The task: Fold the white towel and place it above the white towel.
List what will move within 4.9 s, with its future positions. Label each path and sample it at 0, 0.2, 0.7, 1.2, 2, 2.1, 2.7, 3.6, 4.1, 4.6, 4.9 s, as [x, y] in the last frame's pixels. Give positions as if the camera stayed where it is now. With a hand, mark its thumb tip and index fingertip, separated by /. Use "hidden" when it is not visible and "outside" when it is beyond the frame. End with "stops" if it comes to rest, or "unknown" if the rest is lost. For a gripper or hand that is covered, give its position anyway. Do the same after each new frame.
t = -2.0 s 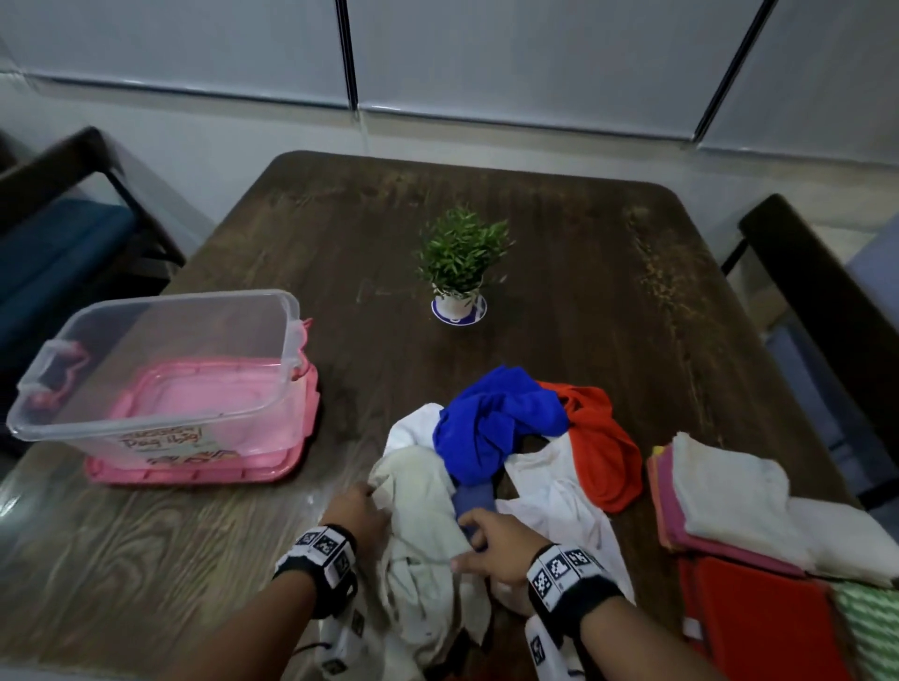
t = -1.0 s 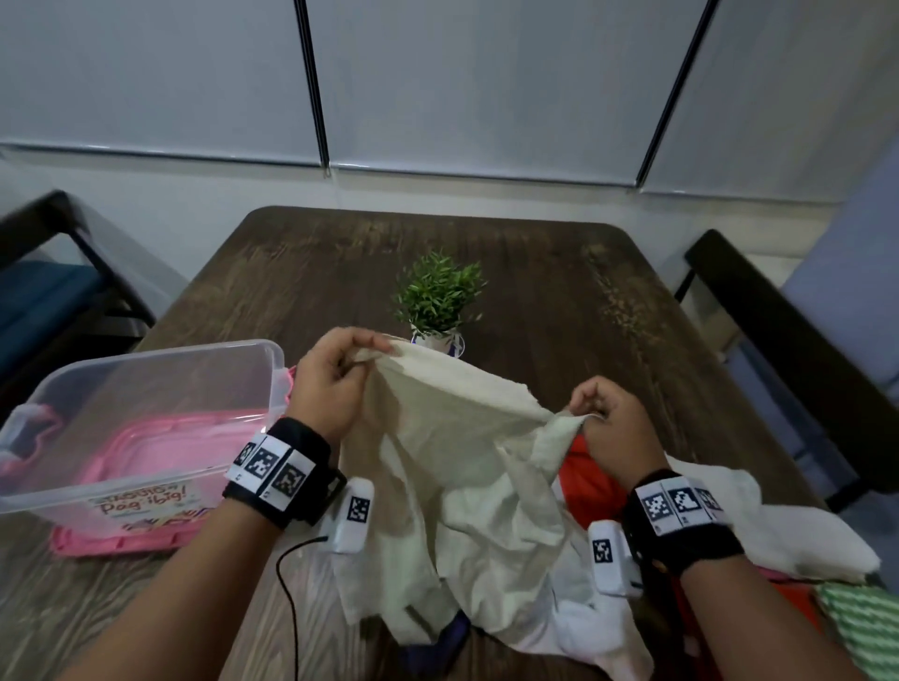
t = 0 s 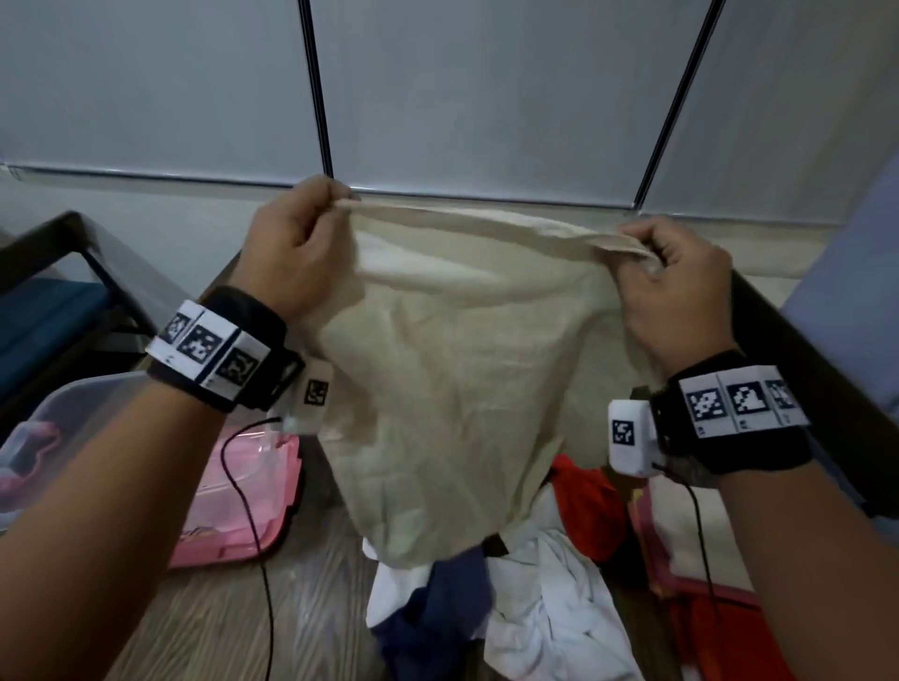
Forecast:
off-white towel: [457, 372] [461, 393] [457, 477] [458, 607] [466, 595] [466, 593] [450, 595] [460, 595] [468, 579] [468, 547] [472, 604]
left hand: [349, 218]/[356, 219] [350, 279]/[346, 274] [332, 505]/[365, 504] [324, 585]/[330, 590] [347, 515]/[340, 513] [353, 508]/[352, 513] [357, 475]/[356, 483] [384, 464]/[373, 503] [369, 458]/[371, 459] [355, 431]/[360, 424] [340, 572]/[352, 565]
right hand: [610, 241]/[612, 240] [655, 261]/[647, 251] [569, 468]/[563, 483] [581, 604]/[575, 597] [579, 531]/[590, 540] [577, 518]/[586, 531] [569, 605]/[552, 589] [560, 515]/[564, 525] [584, 474]/[576, 472] [595, 448]/[587, 426] [611, 569]/[600, 572]

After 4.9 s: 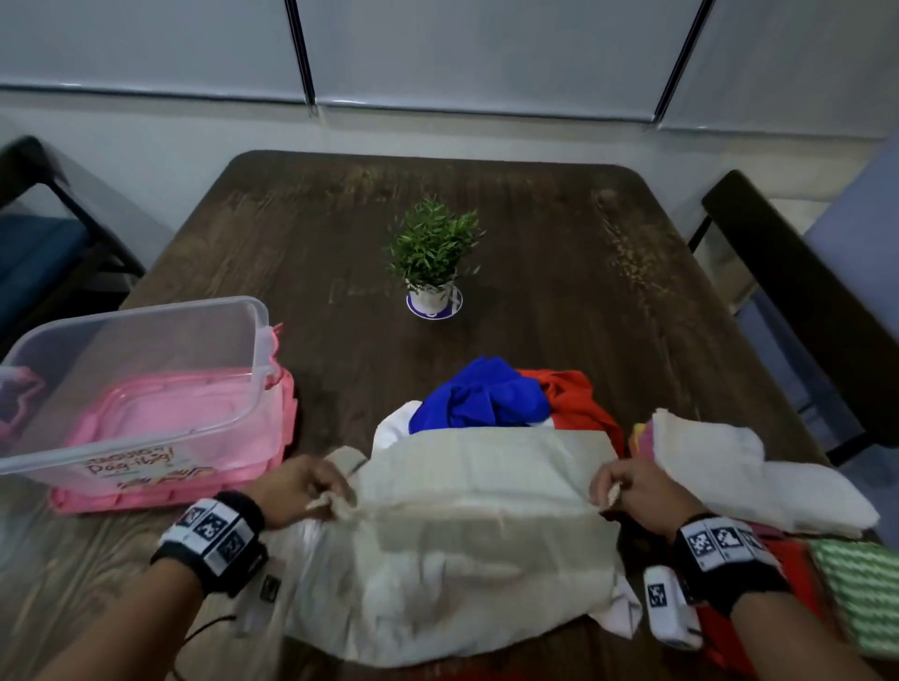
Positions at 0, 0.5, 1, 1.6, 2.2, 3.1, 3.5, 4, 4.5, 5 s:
off-white towel: [471, 541] [474, 567] [472, 556] [531, 439] [500, 386] [466, 397] [467, 402] [464, 435] [511, 477] [555, 504]
left hand: [339, 512]/[349, 506] [343, 483]/[326, 493] [319, 470]/[313, 479] [309, 352]/[319, 369] [293, 345]/[277, 282] [260, 302]/[261, 296] [260, 339]/[257, 334] [296, 335]/[295, 350] [516, 393]/[508, 394] [528, 423]/[562, 414]
right hand: [611, 505]/[600, 509] [603, 497]/[607, 485] [594, 456]/[595, 464] [738, 372]/[741, 357] [751, 360]/[718, 338] [672, 394]/[678, 368] [685, 358]/[684, 355] [643, 349]/[641, 363] [521, 383]/[515, 406] [556, 419]/[551, 389]

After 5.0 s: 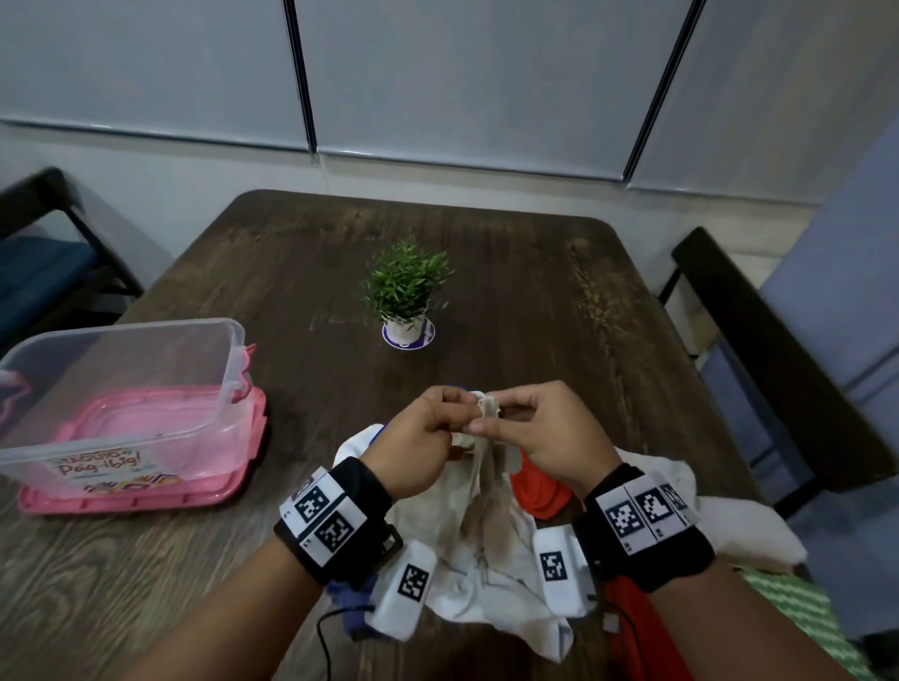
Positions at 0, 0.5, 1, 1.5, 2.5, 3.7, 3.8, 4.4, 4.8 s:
off-white towel: [466, 506] [529, 506] [495, 372] [480, 502] [450, 539] [448, 508] stops
left hand: [451, 434]/[481, 428] [460, 473]/[484, 464] [406, 318]/[407, 321] [404, 398]/[393, 406] [383, 600]/[386, 587] [376, 491]/[374, 483] [371, 493]/[365, 483] [408, 531]/[395, 502] [411, 512]/[407, 485]
right hand: [469, 429]/[471, 405] [568, 397]/[559, 397] [605, 339]/[596, 330] [576, 402]/[573, 399] [534, 585]/[531, 589] [511, 508]/[519, 471] [513, 509]/[521, 475] [469, 537]/[473, 485] [464, 559]/[468, 483]

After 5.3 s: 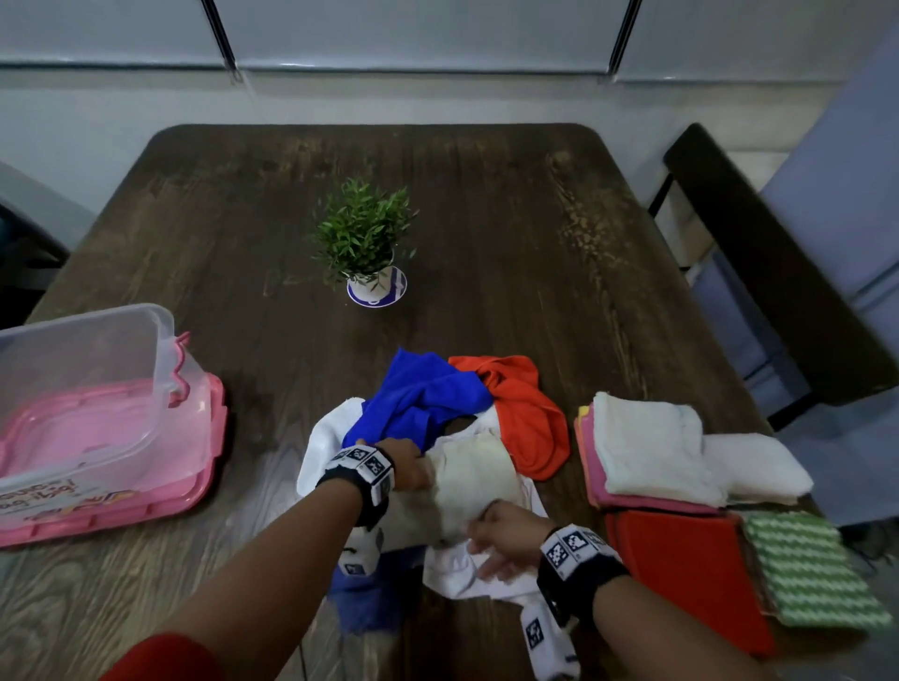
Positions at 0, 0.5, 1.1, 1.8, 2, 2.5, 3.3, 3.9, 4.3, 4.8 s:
off-white towel: [449, 491] [428, 442] [448, 485] [446, 496] [445, 481] [449, 482] [451, 478] [457, 449] [475, 452] [571, 488]
left hand: [431, 472]/[416, 470] [411, 425]/[412, 413] [423, 470]/[401, 422] [421, 512]/[405, 541] [410, 465]/[403, 499] [428, 495]/[427, 448] [440, 482]/[427, 441] [451, 498]/[454, 434] [437, 423]/[447, 430] [557, 532]/[551, 445]
right hand: [461, 529]/[467, 540] [469, 437]/[466, 431] [480, 451]/[489, 420] [470, 506]/[489, 520] [462, 467]/[471, 460] [473, 490]/[469, 455] [464, 530]/[471, 447] [478, 443]/[473, 442] [493, 459]/[501, 408] [592, 535]/[580, 474]

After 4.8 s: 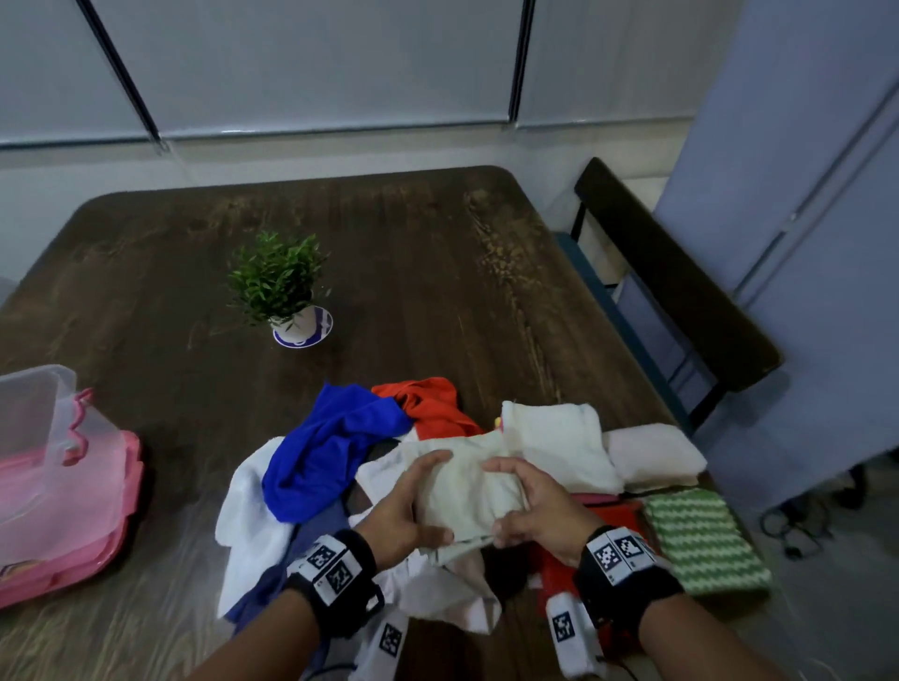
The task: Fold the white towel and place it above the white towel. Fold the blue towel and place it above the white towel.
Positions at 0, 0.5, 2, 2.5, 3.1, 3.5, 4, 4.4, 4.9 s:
off-white towel: [466, 491] [588, 483] [586, 426] [569, 436] [506, 461] stops
dark slate-blue towel: [288, 576] [288, 576] [288, 576] [288, 576] [288, 576] [290, 582] [279, 591] [240, 558] [207, 473]
left hand: [457, 535]/[449, 453] [501, 500]/[534, 463] [551, 460]/[530, 418] [543, 459]/[527, 421] [329, 539]/[331, 529] [298, 571]/[311, 539] [270, 616]/[293, 572] [280, 504]/[272, 491] [185, 407]/[187, 416]
right hand: [491, 534]/[479, 477] [609, 534]/[578, 461] [565, 464]/[569, 426] [553, 466]/[565, 426] [444, 506]/[437, 499] [370, 564]/[366, 547] [331, 599]/[333, 569] [275, 531]/[307, 490] [322, 387]/[315, 382]

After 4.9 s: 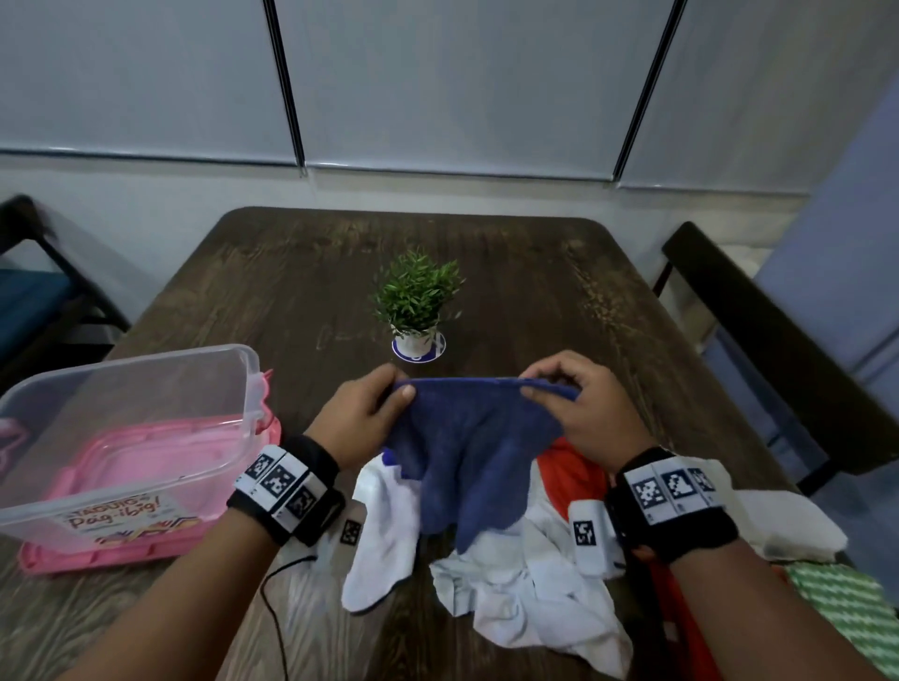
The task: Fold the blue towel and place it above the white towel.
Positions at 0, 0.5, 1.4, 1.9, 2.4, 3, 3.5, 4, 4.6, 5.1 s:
dark slate-blue towel: [471, 449] [487, 441] [459, 555] [460, 586] [465, 586] [471, 568] [483, 543] [530, 437] [524, 473] [506, 449]
left hand: [411, 393]/[401, 402] [377, 406]/[377, 406] [362, 490]/[368, 481] [359, 641]/[372, 639] [379, 569]/[360, 551] [492, 584]/[471, 519] [510, 486]/[493, 443] [420, 433]/[426, 436] [460, 467]/[437, 459] [400, 467]/[391, 449]
right hand: [525, 393]/[526, 387] [587, 369]/[586, 366] [549, 493]/[546, 482] [565, 585]/[567, 603] [540, 542]/[551, 541] [507, 495]/[489, 485] [485, 439]/[502, 446] [578, 334]/[584, 348] [594, 349]/[592, 356] [595, 413]/[592, 427]

